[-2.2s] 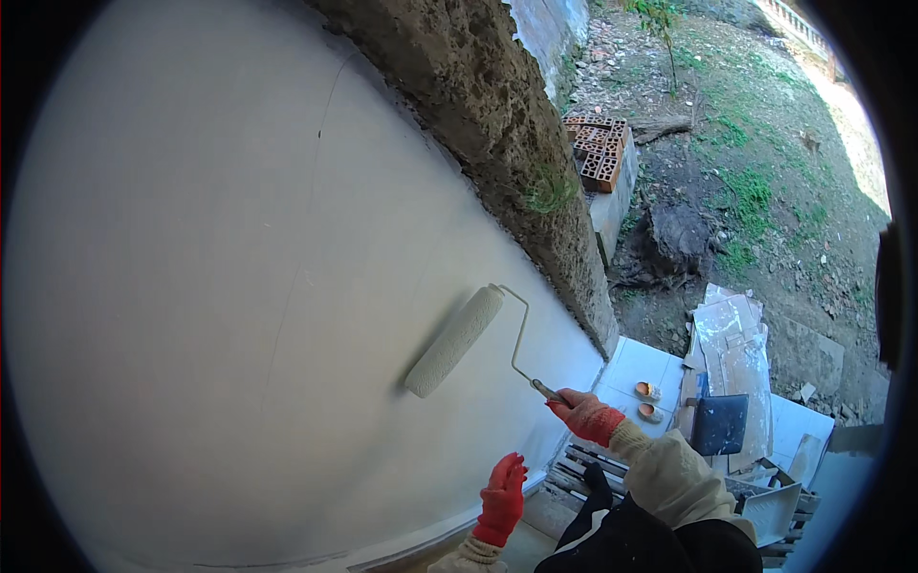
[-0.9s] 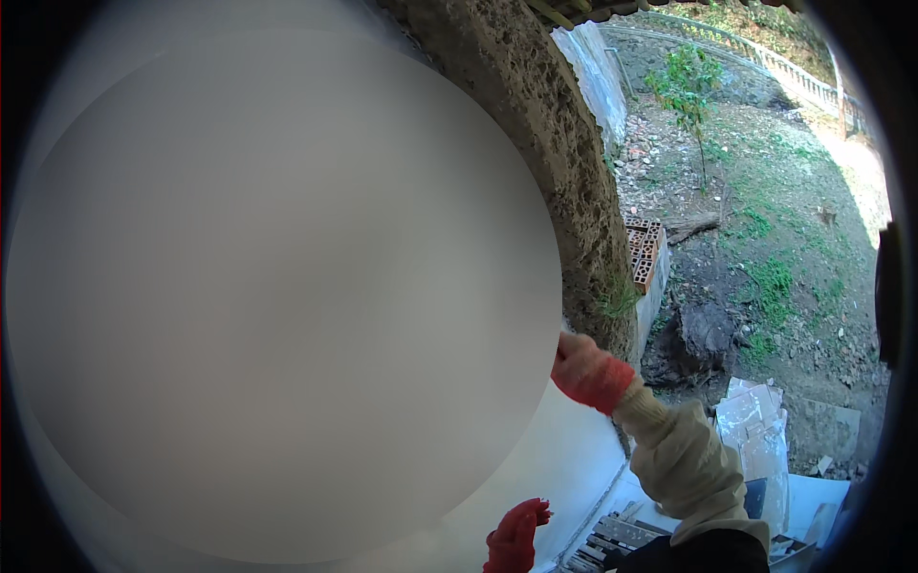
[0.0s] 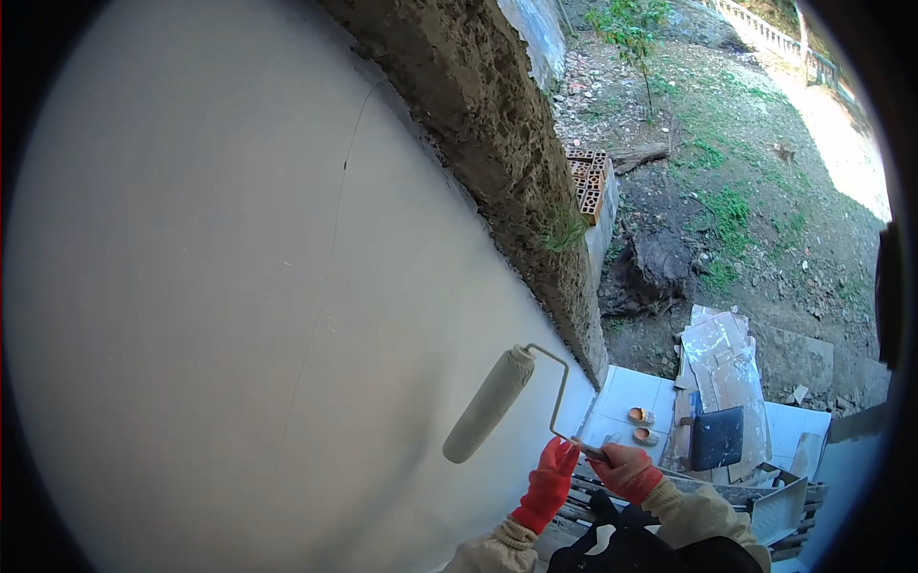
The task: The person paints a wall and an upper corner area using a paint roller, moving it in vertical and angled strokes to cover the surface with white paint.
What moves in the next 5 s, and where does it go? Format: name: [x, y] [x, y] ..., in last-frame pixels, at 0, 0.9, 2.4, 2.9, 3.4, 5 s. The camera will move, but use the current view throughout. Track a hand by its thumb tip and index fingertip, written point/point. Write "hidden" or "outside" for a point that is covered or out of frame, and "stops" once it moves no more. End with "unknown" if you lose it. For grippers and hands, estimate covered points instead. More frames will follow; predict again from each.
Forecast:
paint roller with wire frame: [489, 404] [504, 388] [448, 297] [518, 343] [181, 96] [110, 58]
left hand: [570, 449]/[562, 439] [541, 425]/[560, 424] [515, 444]/[527, 426] [522, 447]/[534, 426] [493, 457]/[505, 431] [443, 477]/[461, 446]
right hand: [592, 464]/[602, 460] [584, 469]/[583, 456] [551, 379]/[545, 360] [549, 364]/[542, 347] [355, 210]/[350, 194] [248, 124]/[263, 127]

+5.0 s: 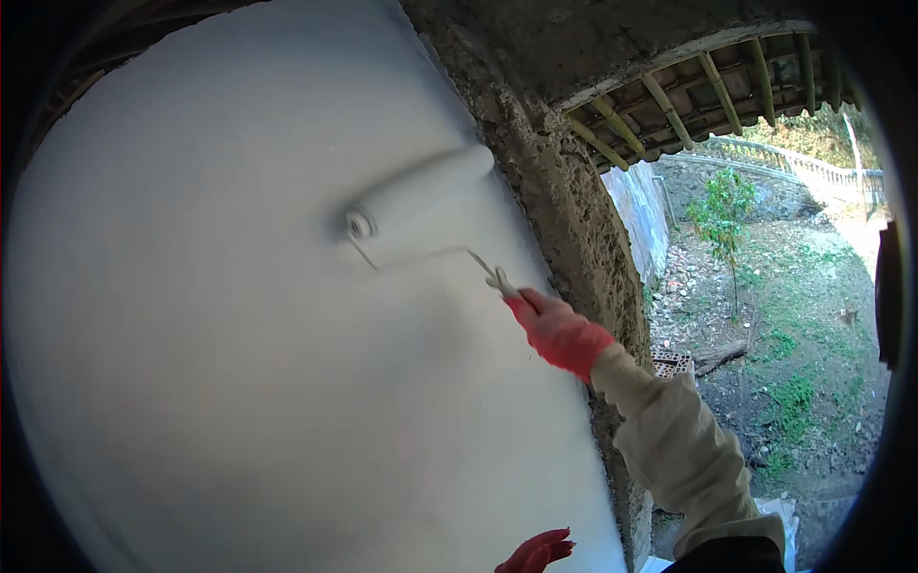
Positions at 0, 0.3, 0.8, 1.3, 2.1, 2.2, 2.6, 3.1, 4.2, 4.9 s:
paint roller with wire frame: [419, 193] [378, 128] [575, 460] [458, 224] [598, 542] [601, 548] [602, 545] [549, 462] [570, 482] [383, 84]
left hand: [546, 546]/[560, 532] [538, 543]/[553, 529] [576, 557]/[591, 546] [555, 568]/[571, 557] outside outside outside outside outside [542, 544]/[557, 532]
right hand: [517, 315]/[515, 316] [452, 228]/[459, 245] [582, 478]/[584, 477] [532, 342]/[536, 350] outside outside outside [606, 534]/[615, 537] [627, 535]/[632, 537] [450, 195]/[464, 220]

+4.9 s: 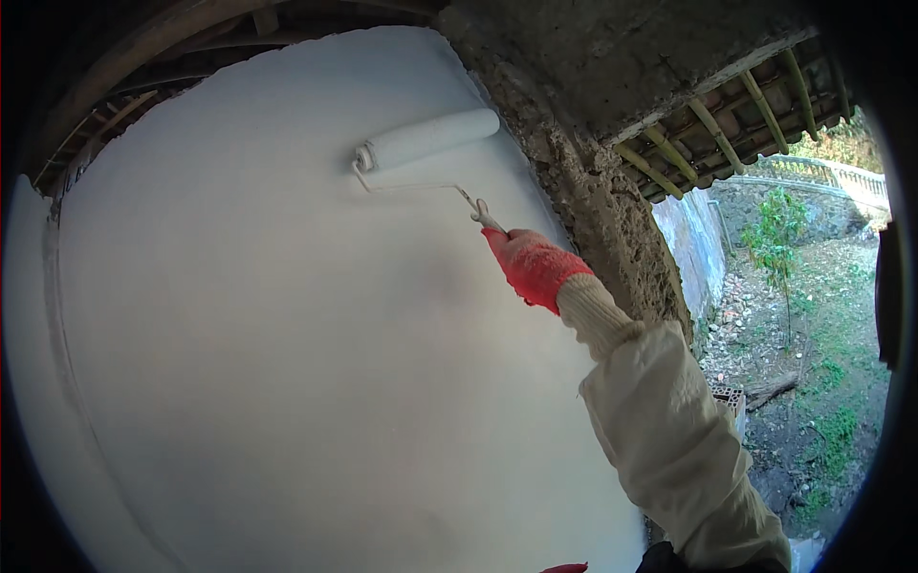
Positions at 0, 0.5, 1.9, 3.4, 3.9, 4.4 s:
paint roller with wire frame: [427, 139] [554, 401] [574, 463] [591, 513] [514, 310] [382, 94]
left hand: outside/[571, 567] [591, 560]/[603, 546] outside outside outside/[579, 561] [462, 544]/[482, 523]
right hand: [491, 248]/[504, 271] [605, 504]/[612, 510] [618, 545]/[624, 547] outside [583, 444]/[584, 438] [447, 157]/[470, 185]

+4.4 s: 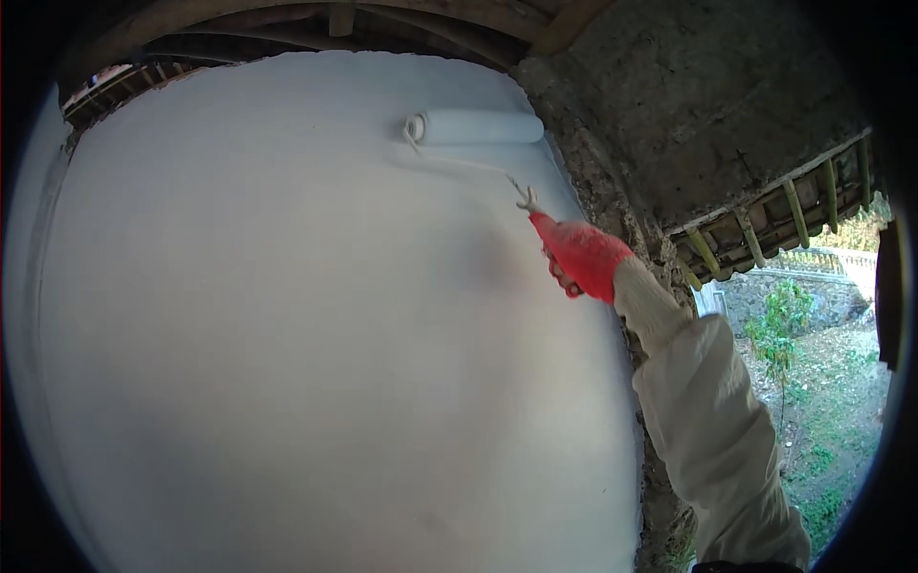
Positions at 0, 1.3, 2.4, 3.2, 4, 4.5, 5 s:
paint roller with wire frame: [475, 127] [465, 182] [500, 413] [529, 461] outside outside [515, 400]
right hand: [532, 217]/[551, 254] [525, 313]/[535, 342] [527, 488]/[543, 499] outside unknown

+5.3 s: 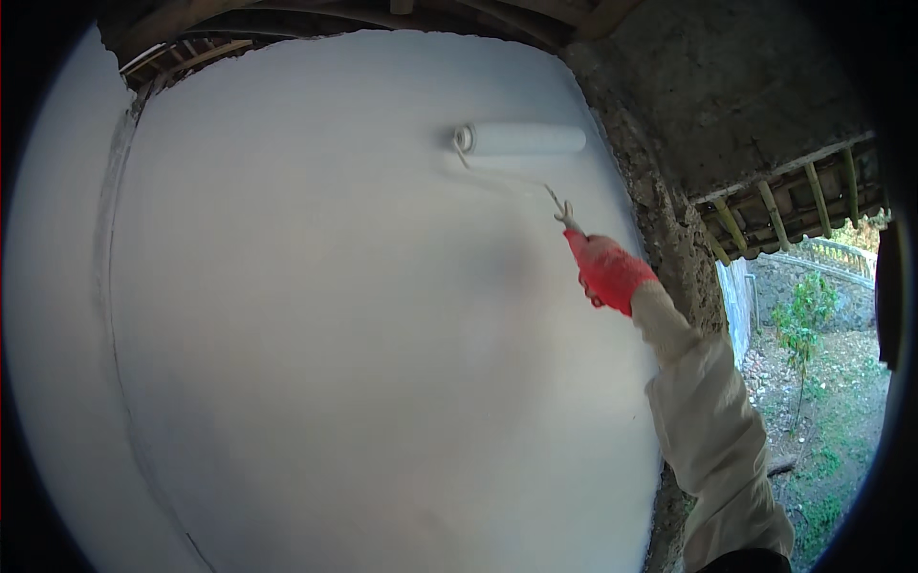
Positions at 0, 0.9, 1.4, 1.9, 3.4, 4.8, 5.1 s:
paint roller with wire frame: [521, 139] [472, 67] [588, 569] [525, 295] outside [490, 357] [450, 124]
left hand: outside outside/[420, 571] outside outside outside outside outside
right hand: [568, 234]/[579, 263] [486, 119]/[496, 148] outside [532, 347]/[538, 364] outside [534, 510]/[538, 483] [495, 201]/[482, 213]

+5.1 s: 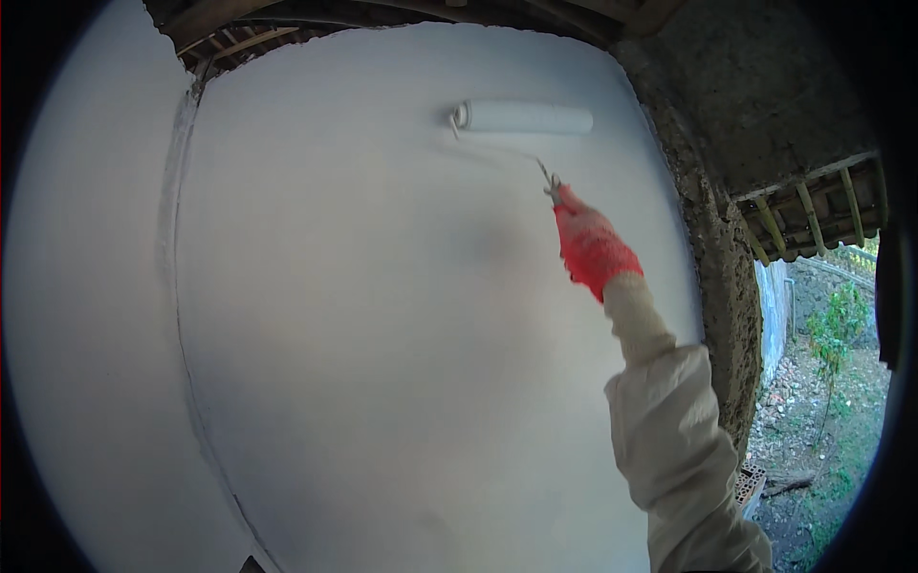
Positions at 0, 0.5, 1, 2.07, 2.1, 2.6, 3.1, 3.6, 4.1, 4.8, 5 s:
paint roller with wire frame: [525, 117] [481, 20] [510, 163] [545, 416] [547, 455] [557, 459] [560, 550] outside outside [481, 123] [451, 50]
left hand: outside [406, 520]/[423, 507] outside outside outside outside outside outside outside outside [423, 560]/[440, 547]
right hand: [566, 190]/[552, 200] [505, 42]/[507, 61] [540, 286]/[548, 251] [550, 552]/[563, 526] outside/[559, 554] outside/[572, 556] outside outside outside [516, 221]/[512, 231] [466, 105]/[472, 119]

